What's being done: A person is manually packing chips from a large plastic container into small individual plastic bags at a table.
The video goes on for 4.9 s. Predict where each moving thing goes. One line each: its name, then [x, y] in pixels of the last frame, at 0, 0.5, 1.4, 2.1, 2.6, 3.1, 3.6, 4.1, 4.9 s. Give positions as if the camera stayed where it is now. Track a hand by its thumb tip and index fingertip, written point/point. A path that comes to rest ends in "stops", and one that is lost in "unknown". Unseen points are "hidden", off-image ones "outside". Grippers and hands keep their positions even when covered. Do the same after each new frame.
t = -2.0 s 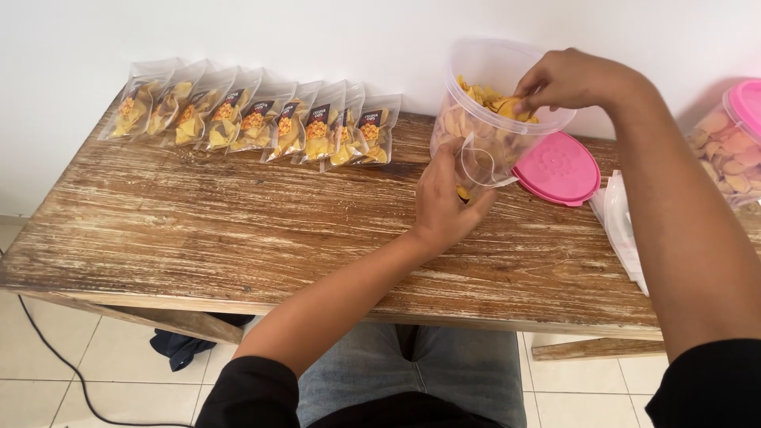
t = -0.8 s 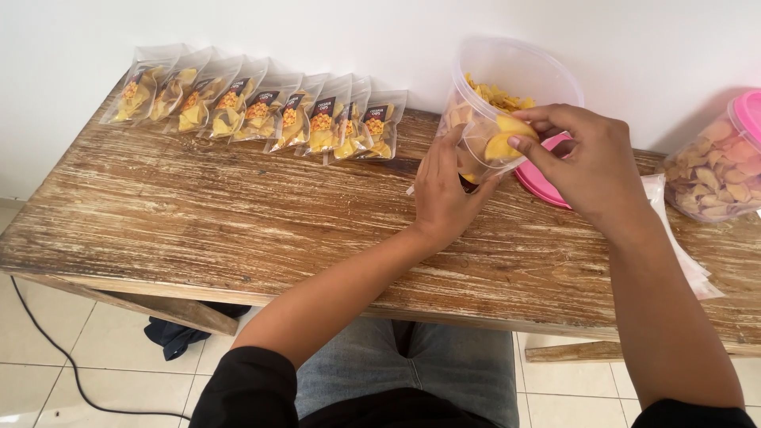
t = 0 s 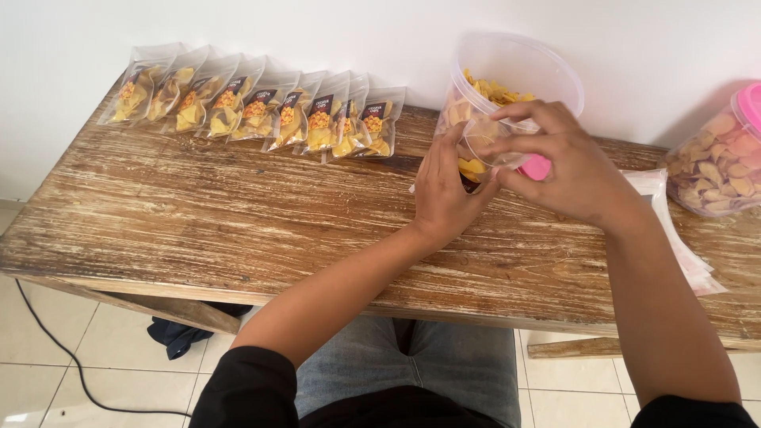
labeled cassava chips pouch: [476, 162] [490, 189] [489, 192] [502, 196] [496, 191] [490, 189] [486, 197] [490, 211] [479, 210]
left hand: [501, 169]/[463, 125] [504, 168]/[480, 144] [500, 155]/[496, 153] [516, 166]/[513, 159] [514, 168]/[513, 159] [512, 158]/[508, 155] [504, 141]/[512, 150] [506, 152]/[507, 175] [506, 171]/[501, 162]
right hand: [496, 177]/[483, 157] [511, 153]/[511, 140] [511, 162]/[513, 156] [509, 167]/[516, 160] [514, 167]/[518, 163] [514, 165]/[516, 164] [520, 161]/[513, 163] [502, 163]/[503, 167] [509, 167]/[507, 176]

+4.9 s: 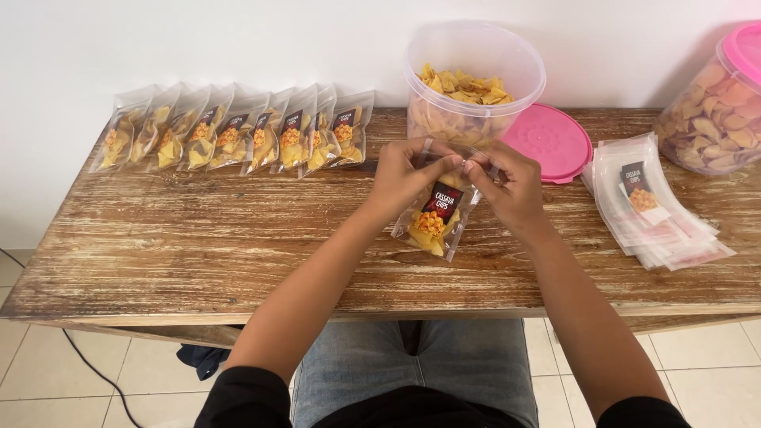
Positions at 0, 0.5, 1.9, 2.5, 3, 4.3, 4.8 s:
labeled cassava chips pouch: [441, 204] [444, 209] [398, 172] [373, 120] [375, 126] [369, 135] [369, 135]
left hand: [461, 162]/[456, 154] [450, 159]/[457, 157] [381, 149]/[355, 149] [364, 155]/[353, 159] [377, 172]/[368, 183] [454, 216]/[442, 217] [457, 216]/[448, 219]
right hand: [462, 158]/[464, 167] [456, 163]/[458, 167] [395, 191]/[414, 171] [375, 146]/[389, 134] [377, 163]/[385, 123] [594, 196]/[621, 156] [626, 166]/[632, 160]

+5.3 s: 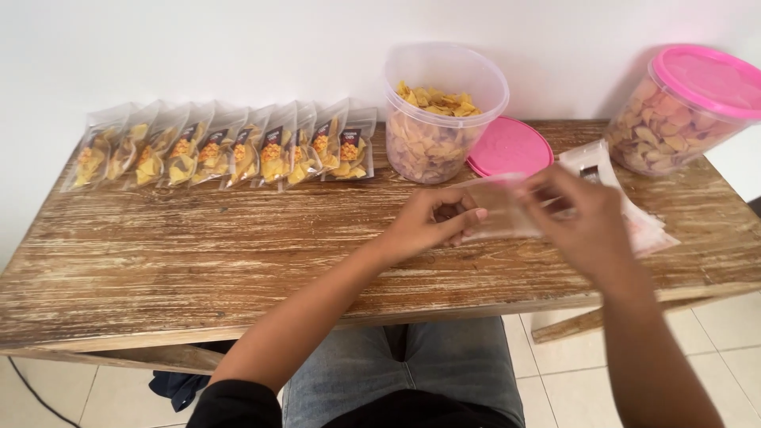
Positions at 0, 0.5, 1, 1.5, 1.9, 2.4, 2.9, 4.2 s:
clear unlabeled zip pouch: [493, 208] [437, 189] [426, 188] [430, 189] [431, 190] [432, 195] [431, 197] [407, 210]
clear unlabeled zip pouch: [511, 208] [531, 256] [530, 272] [634, 172] [633, 196] [645, 200] [667, 207] [667, 207]
left hand: [482, 217]/[478, 227] [444, 186]/[437, 193] [426, 176]/[420, 192] [426, 170]/[420, 192] [428, 172]/[417, 193] [431, 177]/[423, 198] [431, 173]/[425, 200] [432, 162]/[425, 192]
right hand: [518, 200]/[521, 196] [481, 210]/[469, 193] [552, 306]/[527, 288] [634, 188]/[640, 165] [629, 195]/[627, 178] [656, 207]/[640, 194] [675, 181]/[669, 171] [425, 184]/[426, 184]

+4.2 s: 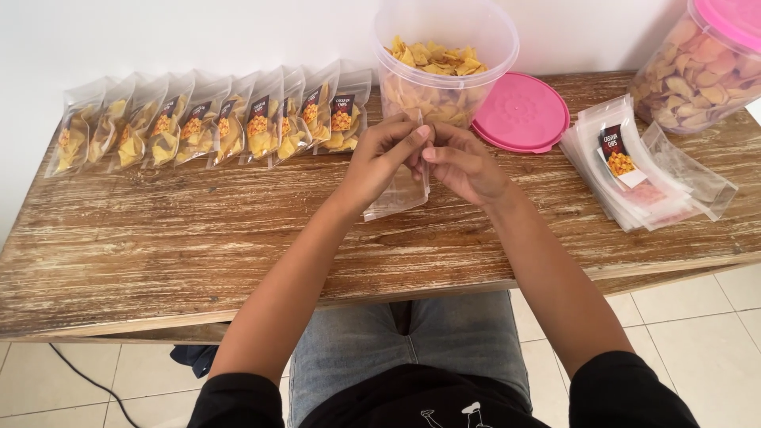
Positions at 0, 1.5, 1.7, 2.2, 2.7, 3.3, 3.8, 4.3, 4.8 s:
clear unlabeled zip pouch: [402, 184] [412, 175] [410, 172] [433, 153] [429, 154] [408, 153] [444, 127] [454, 139] [442, 147]
pinch of yellow chips: hidden hidden hidden hidden hidden [419, 46] [478, 48] [497, 88] [443, 138]
left hand: [428, 128]/[421, 163] [425, 145]/[418, 161] [420, 143]/[411, 160] [482, 191]/[445, 115] [471, 176]/[411, 121] [449, 153]/[406, 115] [491, 118]/[449, 106] [509, 145]/[458, 112] [482, 146]/[435, 117]
right hand: [420, 153]/[422, 153] [426, 152]/[444, 152] [426, 152]/[426, 146] [437, 157]/[439, 149] [448, 106]/[446, 105] [417, 68]/[409, 69] [481, 46]/[470, 42] [494, 104]/[474, 90] [434, 102]/[423, 79]

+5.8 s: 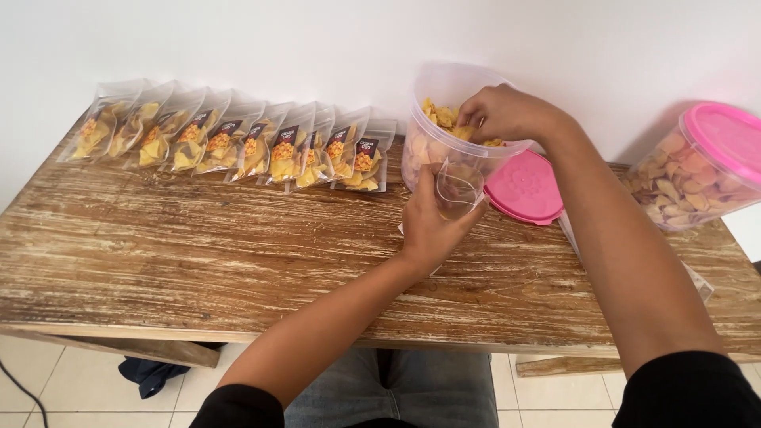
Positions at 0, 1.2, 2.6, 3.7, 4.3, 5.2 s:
clear unlabeled zip pouch: [455, 196] [444, 183] [444, 185] [448, 183] [446, 181] [436, 175]
pinch of yellow chips: [464, 131] [443, 192] hidden hidden hidden hidden
pinch of yellow chips: hidden hidden [497, 115] [461, 154] [459, 166] hidden
left hand: [490, 203]/[450, 174] [480, 199]/[431, 162] [485, 190]/[435, 162] [491, 187]/[446, 152] [489, 186]/[429, 144] [470, 178]/[425, 153]
right hand: [474, 141]/[460, 132] [493, 116]/[499, 111] [502, 118]/[497, 106] [471, 146]/[454, 141] [451, 157]/[446, 148] [474, 233]/[469, 226]

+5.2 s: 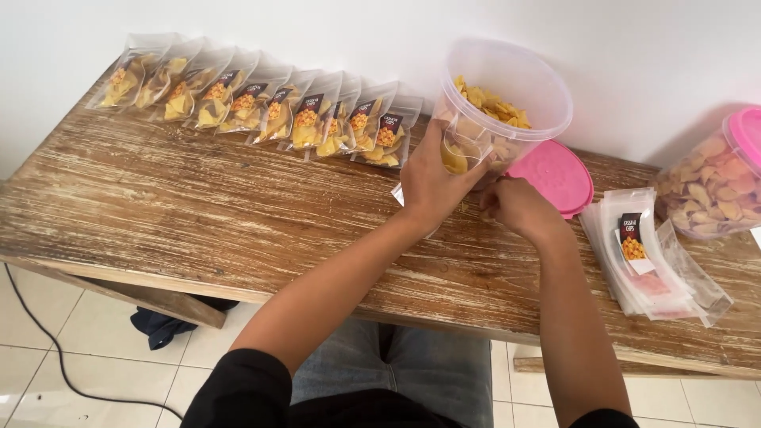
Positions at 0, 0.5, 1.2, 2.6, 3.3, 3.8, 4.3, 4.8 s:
clear unlabeled zip pouch: [459, 155] [470, 161] [464, 170] [463, 166] [465, 162] [468, 163] [468, 165] [473, 168]
large yellow chip: hidden hidden hidden [479, 94] [518, 79] [523, 111] [496, 141] [486, 156]
left hand: [494, 160]/[450, 131] [507, 178]/[458, 134] [497, 178]/[460, 148] [491, 178]/[454, 141] [495, 177]/[455, 135] [499, 178]/[461, 133] [506, 178]/[454, 127] [497, 189]/[459, 134]
right hand: [490, 220]/[485, 213] [489, 146]/[489, 141] [492, 146]/[471, 127] [469, 117]/[470, 90] [521, 99]/[517, 83] [512, 130]/[517, 118] [501, 161]/[505, 127] [500, 171]/[502, 149]

